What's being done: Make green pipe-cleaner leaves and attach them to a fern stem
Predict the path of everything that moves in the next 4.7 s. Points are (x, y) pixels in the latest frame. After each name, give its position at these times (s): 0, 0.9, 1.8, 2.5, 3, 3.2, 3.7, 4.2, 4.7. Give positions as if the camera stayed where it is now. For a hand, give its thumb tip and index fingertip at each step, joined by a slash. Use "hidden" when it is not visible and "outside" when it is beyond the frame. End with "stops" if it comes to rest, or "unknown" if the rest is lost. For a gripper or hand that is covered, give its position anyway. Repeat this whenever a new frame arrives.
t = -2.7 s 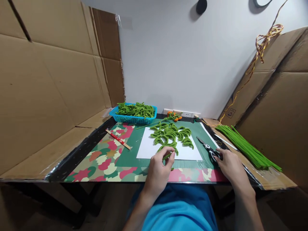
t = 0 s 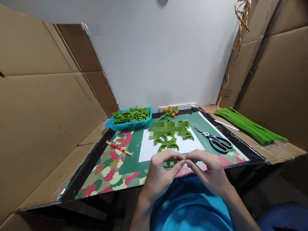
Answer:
short green pipe-cleaner piece: (181, 160) (187, 161) (198, 164) (199, 163) (201, 163) (200, 161) (198, 159) (197, 155) (197, 155)
left hand: (185, 160)/(185, 160) (187, 158)/(187, 169) (195, 162)/(195, 177) (198, 164)/(196, 179) (198, 164)/(197, 176) (197, 159)/(196, 171) (196, 159)/(195, 170) (191, 156)/(190, 164) (189, 155)/(187, 161)
right hand: (187, 161)/(184, 162) (196, 157)/(197, 169) (202, 156)/(202, 168) (200, 157)/(203, 168) (204, 156)/(205, 167) (205, 155)/(207, 168) (203, 153)/(205, 164) (204, 149)/(206, 162) (199, 152)/(194, 154)

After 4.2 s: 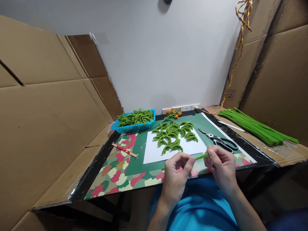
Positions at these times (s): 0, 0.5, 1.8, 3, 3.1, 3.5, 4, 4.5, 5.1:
short green pipe-cleaner piece: (201, 157) (201, 157) (203, 153) (201, 151) (200, 152) (199, 162) (198, 163) (191, 160) (189, 159)
left hand: (195, 158)/(194, 165) (193, 156)/(191, 162) (201, 160)/(199, 163) (201, 161)/(194, 162) (202, 164)/(191, 156) (205, 175)/(196, 149) (209, 178)/(196, 149) (198, 166)/(190, 157) (188, 158)/(188, 155)
right hand: (208, 150)/(211, 164) (203, 153)/(199, 155) (202, 150)/(198, 144) (202, 148)/(199, 144) (200, 149)/(197, 147) (197, 158)/(193, 158) (195, 161)/(191, 162) (192, 160)/(189, 160) (191, 166)/(190, 163)

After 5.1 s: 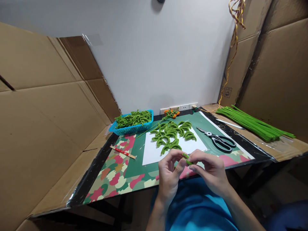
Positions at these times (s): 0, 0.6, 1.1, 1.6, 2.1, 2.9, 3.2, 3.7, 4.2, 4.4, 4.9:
left hand: (186, 158)/(186, 155) (186, 157)/(188, 158) (185, 155)/(186, 158) (187, 155)/(187, 159) (187, 155)/(187, 159) (187, 154)/(187, 158) (187, 154)/(187, 157) (190, 157)/(190, 165) (188, 158)/(188, 169) (189, 159)/(190, 161) (191, 160)/(191, 158)
right hand: (190, 165)/(188, 163) (191, 166)/(191, 164) (190, 163)/(188, 163) (193, 161)/(187, 164) (192, 161)/(186, 164) (193, 162)/(190, 152) (192, 162)/(189, 161) (195, 162)/(193, 165) (193, 164)/(193, 167) (194, 163)/(194, 165) (194, 164)/(194, 165)

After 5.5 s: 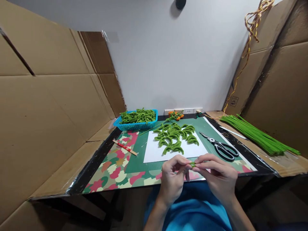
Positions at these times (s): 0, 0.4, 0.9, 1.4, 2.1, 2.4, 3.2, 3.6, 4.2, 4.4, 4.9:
short green pipe-cleaner piece: (193, 164) (193, 165) (192, 163) (191, 162) (193, 163) (194, 162) (191, 157) stops
left hand: (191, 164)/(191, 167) (190, 162)/(188, 169) (191, 162)/(189, 167) (191, 158)/(188, 166) (192, 157)/(189, 165) (190, 157)/(188, 164) (191, 156)/(191, 158) (194, 159)/(193, 162) (192, 157)/(192, 159) stops
right hand: (194, 168)/(196, 170) (194, 168)/(196, 170) (195, 166)/(196, 169) (193, 165)/(193, 168) (194, 165)/(194, 164) (198, 163)/(196, 160) (195, 159)/(195, 158) (196, 157)/(195, 163) (196, 160)/(193, 161) (196, 160)/(194, 163) (195, 160)/(191, 161)

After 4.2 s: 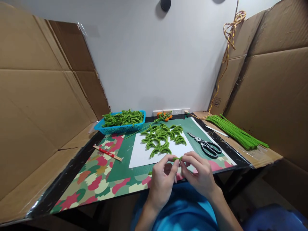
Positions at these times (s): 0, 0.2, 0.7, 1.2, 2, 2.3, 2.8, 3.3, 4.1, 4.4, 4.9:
short green pipe-cleaner piece: (179, 159) (178, 159) (178, 160) (171, 165) (178, 167) (176, 165) (177, 166) (178, 168) (181, 169) (182, 170) (181, 171)
left hand: (179, 160)/(179, 161) (180, 160)/(179, 162) (179, 159)/(178, 162) (173, 161)/(172, 167) (175, 172)/(183, 171) (176, 165)/(179, 168) (174, 169)/(182, 172) (182, 167)/(180, 172) (182, 168)/(181, 173) (184, 170)/(184, 175) (183, 170)/(182, 178)
right hand: (183, 162)/(180, 164) (183, 163)/(180, 166) (182, 163)/(178, 164) (181, 166)/(173, 162) (179, 164)/(182, 174) (181, 164)/(180, 169) (179, 164)/(184, 176) (184, 169)/(183, 176) (187, 171)/(185, 173) (187, 170)/(187, 178) (186, 172)/(186, 180)

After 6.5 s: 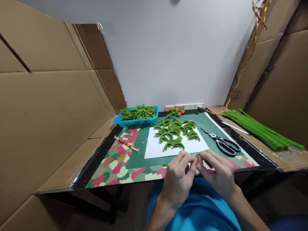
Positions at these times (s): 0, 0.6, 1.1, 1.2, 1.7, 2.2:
short green pipe-cleaner piece: (197, 156) (195, 151) (195, 147) stops
left hand: (195, 160)/(198, 168) (192, 152)/(193, 156) (191, 149)/(192, 149) (191, 148)/(192, 149) (190, 150)/(193, 147) (192, 152)/(197, 152)
right hand: (199, 157)/(198, 162) (196, 151)/(201, 159) (198, 146)/(200, 151) (198, 146)/(200, 150) (213, 141)/(218, 147) (260, 130)/(261, 133)

